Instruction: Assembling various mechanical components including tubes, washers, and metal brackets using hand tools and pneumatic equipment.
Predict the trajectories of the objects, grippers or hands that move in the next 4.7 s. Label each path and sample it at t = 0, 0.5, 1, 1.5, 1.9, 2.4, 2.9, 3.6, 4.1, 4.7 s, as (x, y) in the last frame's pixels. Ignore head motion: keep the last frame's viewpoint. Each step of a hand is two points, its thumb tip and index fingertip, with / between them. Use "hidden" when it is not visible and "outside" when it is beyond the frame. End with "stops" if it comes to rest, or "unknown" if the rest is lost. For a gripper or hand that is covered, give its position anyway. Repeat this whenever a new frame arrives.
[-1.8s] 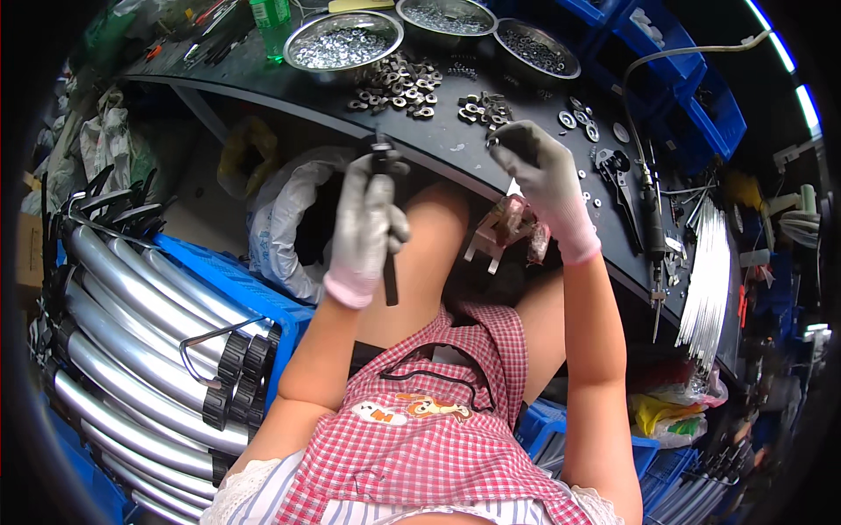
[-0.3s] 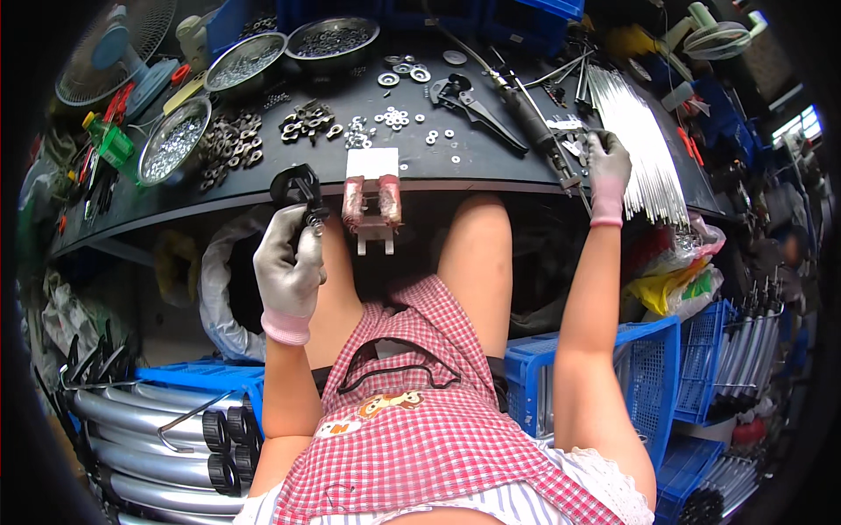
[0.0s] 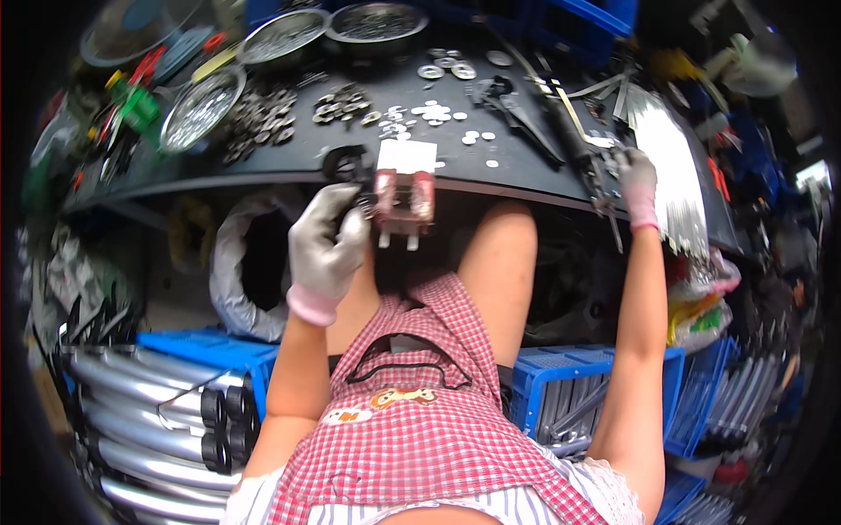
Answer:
black caulking gun handle: (350, 175) (361, 172) (342, 186) (293, 188) (341, 196) (395, 211) (425, 224) (438, 222) (493, 216) (491, 223)
flat silver release lever: (618, 160) (391, 250) (364, 220) (315, 206) (368, 232) (411, 247) (438, 253) (448, 255) hidden hidden
long steel rod: hidden hidden hidden hidden hidden hidden hidden (643, 174) (563, 175) (578, 202)
left hand: (348, 211)/(355, 197) (358, 213)/(368, 198) (362, 246)/(361, 201) (321, 233)/(303, 196) (369, 237)/(319, 180) (408, 253)/(359, 192) (415, 258)/(409, 203) (435, 257)/(435, 210) (462, 268)/(486, 235) (464, 272)/(477, 233)
right hand: (603, 147)/(607, 150) (385, 246)/(405, 168) (357, 222)/(407, 143) (377, 116)/(384, 106) (358, 195)/(370, 179) (415, 206)/(423, 198) (609, 151)/(617, 150) (647, 214)/(635, 203) (488, 249)/(478, 227) (479, 243)/(479, 226)

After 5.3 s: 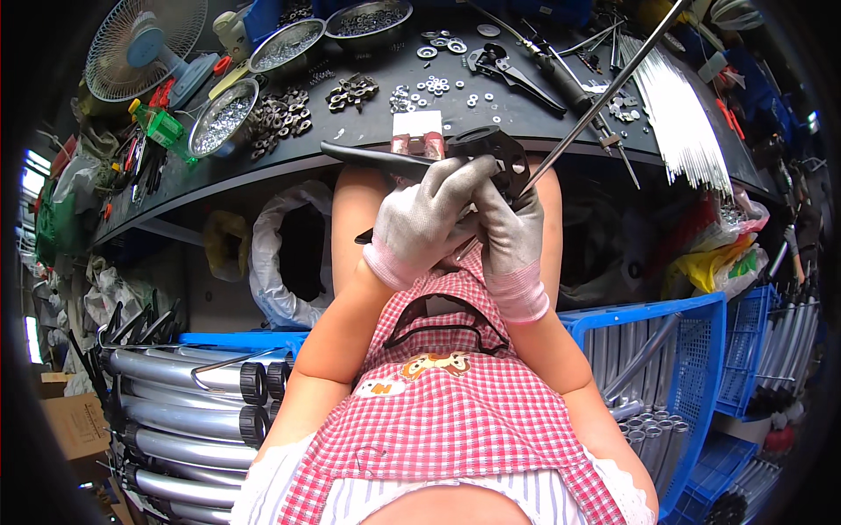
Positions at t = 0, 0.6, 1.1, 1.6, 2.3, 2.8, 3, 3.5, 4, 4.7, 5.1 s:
black caulking gun handle: (489, 157) (488, 160) (491, 166) (464, 175) (459, 205) (440, 209) (443, 205) (470, 210) (460, 205) (437, 217) (436, 216)
flat silver release lever: hidden hidden hidden (475, 216) (405, 220) (396, 213) (397, 207) (429, 208) (422, 206) (398, 201) (398, 200)
small metal drive plate: hidden hidden hidden hidden (464, 192) (459, 201) (458, 196) (485, 198) (469, 199) (451, 204) (448, 203)
long steel rod: (583, 121) (593, 128) (588, 121) (657, 156) (588, 152) (588, 194) (589, 195) (592, 191) (571, 195) (576, 231) (572, 226)
left hand: (477, 215)/(488, 155) (480, 224)/(476, 157) (482, 227)/(481, 165) (467, 230)/(457, 161) (443, 248)/(477, 174) (378, 235)/(448, 180) (381, 221)/(454, 182) (404, 224)/(434, 176) (395, 208)/(462, 190) (378, 218)/(454, 191) (374, 208)/(449, 189)
right hand: (481, 175)/(481, 161) (495, 176)/(491, 159) (488, 182)/(492, 165) (664, 163)/(646, 132) (652, 136)/(647, 151) (627, 215)/(614, 178) (618, 208)/(600, 182) (613, 178)/(591, 179) (585, 180)/(569, 190) (603, 248)/(580, 223) (592, 255)/(570, 229)

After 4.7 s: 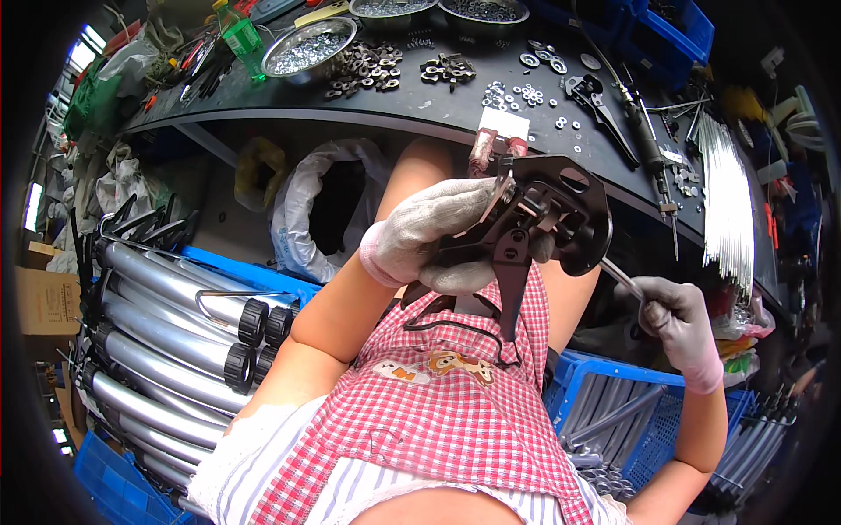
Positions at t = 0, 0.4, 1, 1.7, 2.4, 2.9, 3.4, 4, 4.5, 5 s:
black caulking gun handle: (530, 226) (526, 226) (522, 228) (509, 240) (465, 195) (428, 170) (535, 222) (643, 283) (495, 188) (478, 203)
flat silver release lever: (498, 197) (496, 195) (492, 205) (487, 215) (438, 176) (393, 161) (501, 201) hidden hidden hidden
small metal drive plate: (548, 219) (542, 216) (534, 216) (526, 232) (486, 187) (440, 155) (548, 214) hidden hidden hidden
long steel rod: (624, 281) (621, 276) (626, 266) (599, 284) (518, 194) (550, 175) (424, 169) (543, 243) (502, 166) (481, 190)
left hand: (483, 207)/(546, 206) (473, 194)/(542, 203) (473, 184)/(537, 212) (457, 205)/(528, 227) (431, 173)/(498, 196) (378, 158)/(440, 150) (489, 193)/(555, 211) (622, 254)/(655, 241) (470, 187)/(501, 196) (408, 112)/(414, 133)
right hand: (642, 304)/(631, 276) (629, 308)/(619, 277) (636, 282)/(628, 255) (620, 304)/(611, 268) (661, 271)/(661, 265) (739, 255)/(732, 253) (597, 239)/(602, 214) (704, 232)/(702, 219) (593, 286)/(592, 285) (543, 287)/(542, 283)

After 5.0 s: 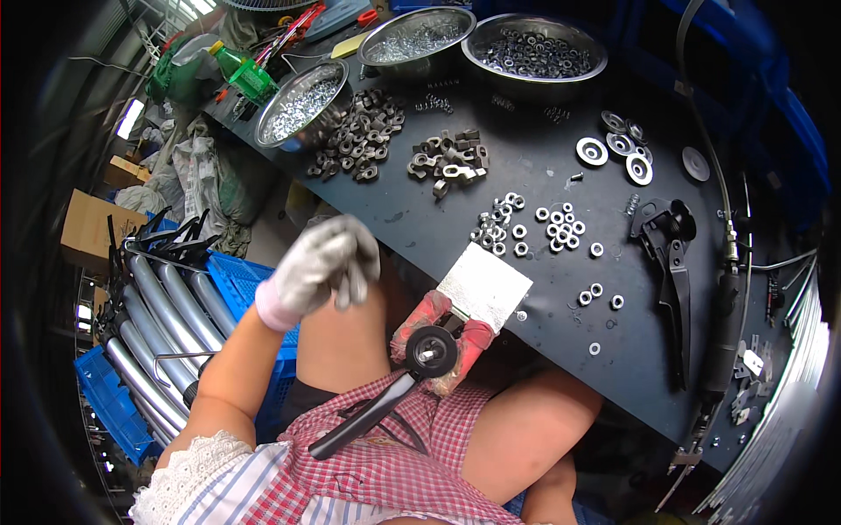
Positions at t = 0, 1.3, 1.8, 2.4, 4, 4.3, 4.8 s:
black caulking gun handle: (415, 370) (406, 391) (431, 377) (429, 382) (438, 402) (431, 405) (429, 406)
long steel rod: (430, 353) hidden hidden (470, 346) hidden hidden hidden
black ribbed end cap: hidden (683, 427) (606, 399) (520, 363) (481, 343) stops
left hand: (357, 232)/(376, 250) (437, 359)/(443, 357) (448, 370)/(445, 354) (459, 394)/(467, 303) (482, 386)/(464, 295) (480, 389)/(455, 304) (471, 392)/(459, 300)
right hand: (561, 399)/(565, 392) (697, 460)/(735, 389) (626, 112)/(646, 97) (492, 346)/(510, 322) (448, 356)/(453, 332) (469, 394)/(445, 356) (471, 389)/(447, 360)

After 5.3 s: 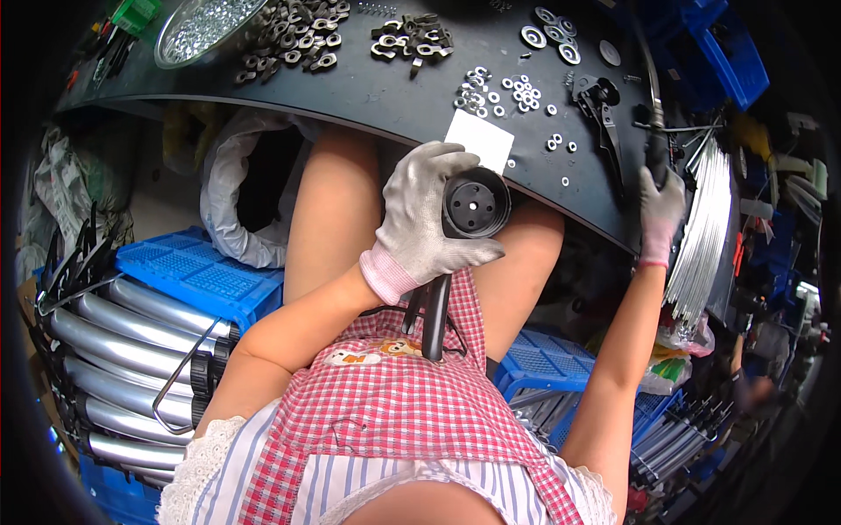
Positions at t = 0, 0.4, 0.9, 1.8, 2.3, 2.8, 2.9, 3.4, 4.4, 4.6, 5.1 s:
black caulking gun handle: (442, 280) (442, 279) (444, 287) (452, 276) (449, 267) (445, 241) (445, 241) (460, 248) (450, 273) stops
long steel rod: (473, 206) (474, 205) hidden hidden (478, 186) (464, 186) (464, 186) (472, 185) (490, 193) stops
black ribbed end cap: (474, 203) (476, 201) (478, 202) (489, 187) (479, 187) (464, 186) (464, 186) (471, 192) (481, 194) stops
black pneumatic screwdriver: (657, 160) (712, 245) (649, 230) (582, 208) (641, 211) (646, 160) (639, 158) (639, 175) stops
left hand: (498, 253)/(463, 159) (491, 243)/(467, 160) (486, 238)/(470, 161) (498, 231)/(474, 158) (499, 228)/(470, 155) (407, 204)/(406, 162) (389, 201)/(386, 170) (434, 206)/(434, 196) (476, 206)/(477, 191) (480, 210)/(480, 194) (476, 209)/(491, 176)
right hand: (647, 169)/(664, 166) (757, 262)/(754, 201) (664, 231)/(678, 167) (577, 188)/(583, 91) (740, 236)/(712, 118) (638, 159)/(658, 153) (643, 162)/(650, 151) (429, 225)/(426, 233) (507, 122)/(510, 118) (510, 198)/(508, 178) (501, 211)/(493, 189)

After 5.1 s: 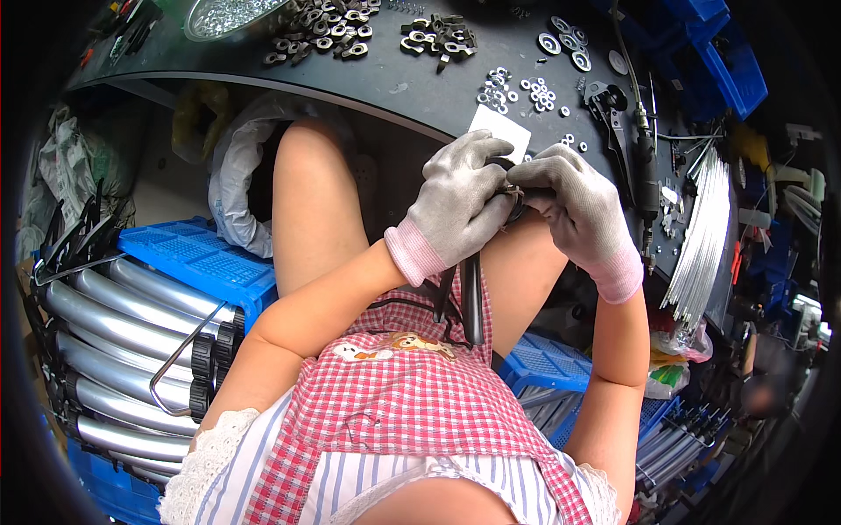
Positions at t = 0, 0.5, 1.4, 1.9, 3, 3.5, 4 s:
left hand: (497, 199)/(512, 169) (501, 198)/(502, 182) (502, 196)/(500, 187) (497, 192)/(510, 165) (499, 197)/(501, 182) stops
right hand: (524, 199)/(519, 177) (513, 196)/(524, 180) (546, 205)/(537, 179) (518, 192)/(513, 172) (532, 195)/(529, 173) (522, 200)/(523, 172) (581, 211)/(532, 171)

